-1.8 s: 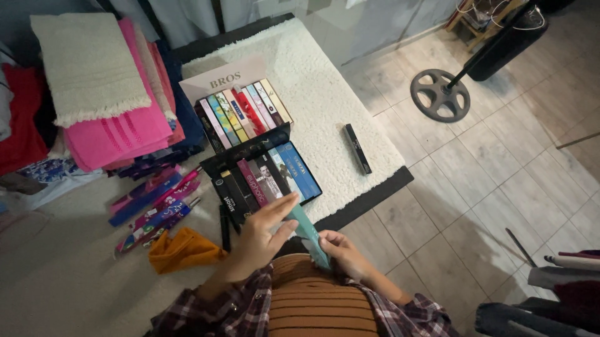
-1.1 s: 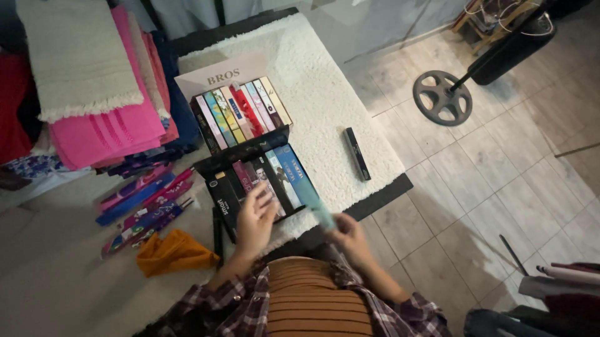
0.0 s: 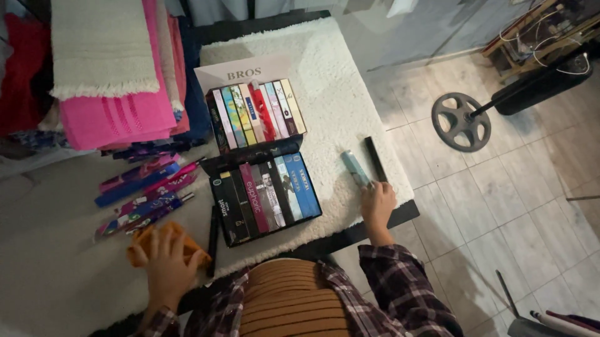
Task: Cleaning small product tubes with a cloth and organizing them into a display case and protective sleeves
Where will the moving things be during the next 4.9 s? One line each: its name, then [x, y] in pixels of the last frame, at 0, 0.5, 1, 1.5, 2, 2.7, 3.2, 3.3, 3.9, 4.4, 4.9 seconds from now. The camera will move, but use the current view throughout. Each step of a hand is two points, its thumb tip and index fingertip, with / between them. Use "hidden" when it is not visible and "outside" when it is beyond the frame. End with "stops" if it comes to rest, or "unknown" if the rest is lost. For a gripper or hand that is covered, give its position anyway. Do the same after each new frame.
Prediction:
teal slim perfume box: [358, 173] [365, 165] [375, 162] stops
magenta euphoric perfume box: [254, 198] [254, 198] [254, 198] [256, 191] [289, 214] [323, 273] [311, 270] [308, 284] [325, 273] [331, 271] [333, 273]
orange cleaning cloth: [166, 245] [172, 244] [171, 244] [149, 238] [185, 221] [201, 243] stops
left hand: [200, 253]/[184, 233] [193, 259]/[173, 242] [201, 247]/[147, 241] [157, 240]/[151, 237] [231, 238]/[207, 202] [330, 279]/[318, 263] [318, 269]/[312, 255] [311, 261]/[304, 249] [296, 254]/[290, 242] [288, 246]/[296, 240] [292, 247]/[294, 244]
right hand: [363, 188]/[372, 183] [374, 185]/[382, 176] [324, 191]/[328, 180] [268, 222]/[277, 217] [302, 242]/[308, 228] [307, 262]/[308, 246] [294, 272]/[298, 253] [290, 276]/[295, 258] [319, 268]/[325, 241] [336, 263]/[343, 239] [339, 265]/[346, 240]

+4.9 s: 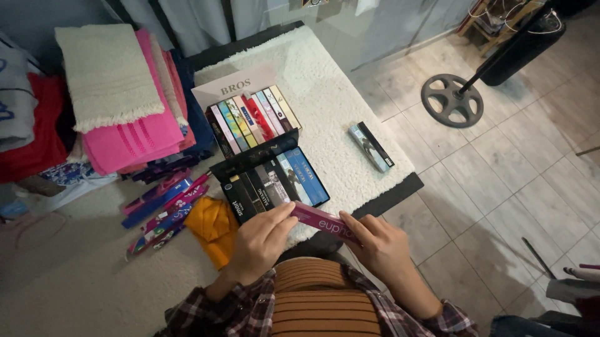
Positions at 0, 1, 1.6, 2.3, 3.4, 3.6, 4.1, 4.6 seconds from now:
magenta euphoric perfume box: [325, 223] [322, 223] [325, 238] stops
left hand: [293, 222]/[294, 216] [293, 219]/[291, 214] [317, 249]/[300, 238] [305, 232]/[309, 228] [296, 225]/[304, 230] [295, 222]/[300, 224] [301, 228]/[307, 223] [309, 236]/[308, 230]
right hand: [342, 235]/[342, 210] [341, 236]/[342, 215] [325, 250]/[328, 230] [331, 259]/[326, 235] [335, 248]/[331, 227] [333, 254]/[326, 235] [340, 251]/[328, 254] [335, 253]/[329, 244]

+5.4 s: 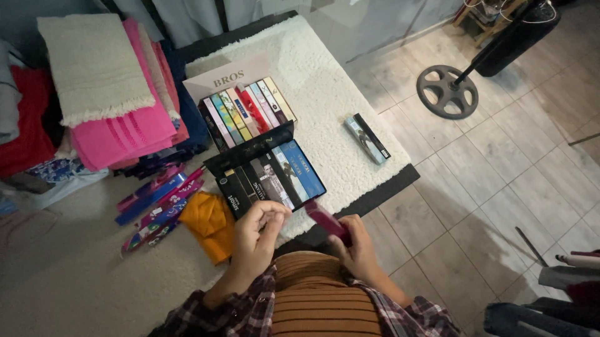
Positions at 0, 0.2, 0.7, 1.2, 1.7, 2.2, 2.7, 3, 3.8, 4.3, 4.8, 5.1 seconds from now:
magenta euphoric perfume box: [327, 222] [321, 224] [323, 221] [321, 217] [322, 218] [321, 226] [314, 230] [311, 228] stops
left hand: [282, 217]/[287, 211] [275, 222]/[281, 199] [291, 228]/[292, 218] [293, 222]/[293, 219] [295, 223]/[292, 222] [300, 234]/[299, 231] [282, 219]/[281, 218] [277, 209]/[283, 209] [287, 217]/[281, 188] [288, 208]/[276, 199] [286, 210]/[270, 203] [294, 216]/[287, 219]
right hand: [329, 236]/[334, 224] [326, 236]/[335, 222] [337, 230]/[342, 214] [341, 225]/[342, 209] [344, 224]/[346, 212] [328, 242]/[329, 221] [321, 245]/[314, 228] [320, 246]/[310, 232] [320, 240]/[309, 233] stops

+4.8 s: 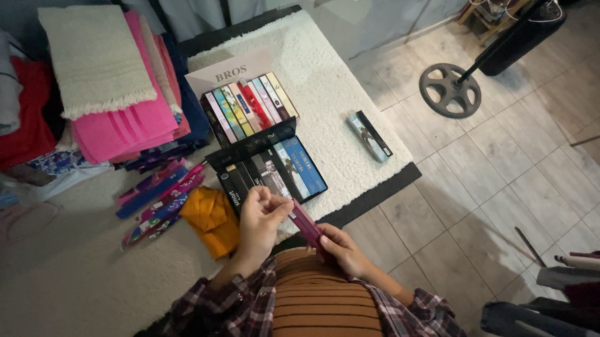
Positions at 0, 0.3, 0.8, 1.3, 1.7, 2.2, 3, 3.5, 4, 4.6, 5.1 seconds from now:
magenta euphoric perfume box: [307, 227] [307, 226] [327, 221] [330, 220] [330, 219] [328, 218] [327, 215] [333, 215] [333, 211] [325, 230] [326, 242]
left hand: [287, 206]/[271, 199] [295, 213]/[288, 216] [315, 232]/[311, 238] [263, 202]/[258, 193] [220, 213]/[212, 204] [164, 267]/[162, 268] [161, 260]/[162, 258] [165, 260]/[167, 252] [162, 257]/[159, 258] [287, 210]/[286, 208] [328, 233]/[324, 224]
right hand: [321, 239]/[307, 233] [321, 238]/[309, 235] [336, 223]/[323, 225] [340, 222]/[323, 225] [340, 219]/[324, 222] [336, 219]/[319, 219] [336, 215]/[318, 215] [340, 215]/[323, 211] [337, 221]/[321, 205] [338, 216]/[318, 242] [331, 240]/[320, 238]

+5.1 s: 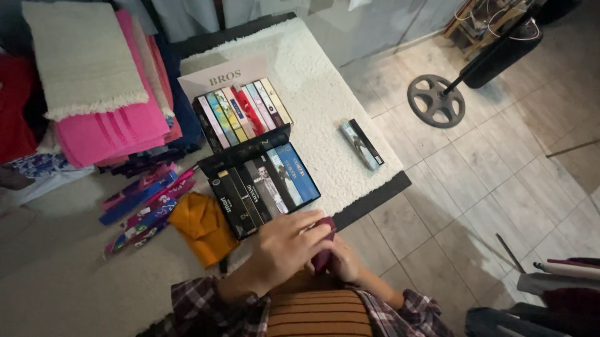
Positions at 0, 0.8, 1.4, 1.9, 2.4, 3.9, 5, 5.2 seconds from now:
magenta euphoric perfume box: [323, 244] [326, 241] [322, 234] [321, 224] [320, 225] [321, 229] [288, 211] [286, 212]
left hand: [328, 235]/[325, 226] [339, 255]/[333, 246] [314, 239]/[305, 210] [306, 237]/[297, 191] [301, 238]/[296, 190] [308, 239]/[307, 224] [242, 204]/[239, 205] [214, 209]/[211, 202]
right hand: [326, 242]/[315, 240] [316, 233]/[305, 230] [331, 206]/[322, 228] [339, 203]/[344, 222] [336, 207]/[342, 225] [335, 210]/[334, 237] [317, 234]/[315, 205] [312, 231]/[312, 208]

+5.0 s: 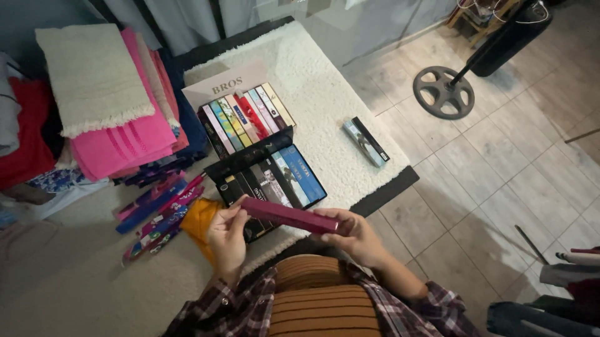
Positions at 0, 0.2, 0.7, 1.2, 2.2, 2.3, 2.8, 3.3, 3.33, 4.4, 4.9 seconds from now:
magenta euphoric perfume box: [290, 216] [288, 217] [304, 196] [253, 209] [304, 209] [307, 213] [318, 195] [368, 140] stops
orange cleaning cloth: [199, 223] [199, 223] [209, 224] [294, 218] [264, 175] [262, 186] [307, 143] [261, 129] [258, 131] [163, 190] [196, 223]
left hand: [244, 211]/[242, 212] [219, 216]/[216, 210] [215, 240]/[210, 236] [304, 249]/[292, 241] [278, 204]/[275, 201] [284, 207]/[284, 198] [307, 214]/[304, 197] [237, 205]/[233, 197] [235, 206]/[230, 198] [167, 225]/[179, 222] [226, 241]/[231, 233]
right hand: [320, 238]/[317, 209] [314, 235]/[313, 212] [337, 213]/[331, 202] [319, 220]/[322, 209] [323, 213]/[327, 202] [330, 219]/[327, 206] [344, 205]/[345, 200] [385, 159]/[385, 161] [385, 158]/[385, 160] [314, 195]/[315, 190] [318, 190]/[322, 194]

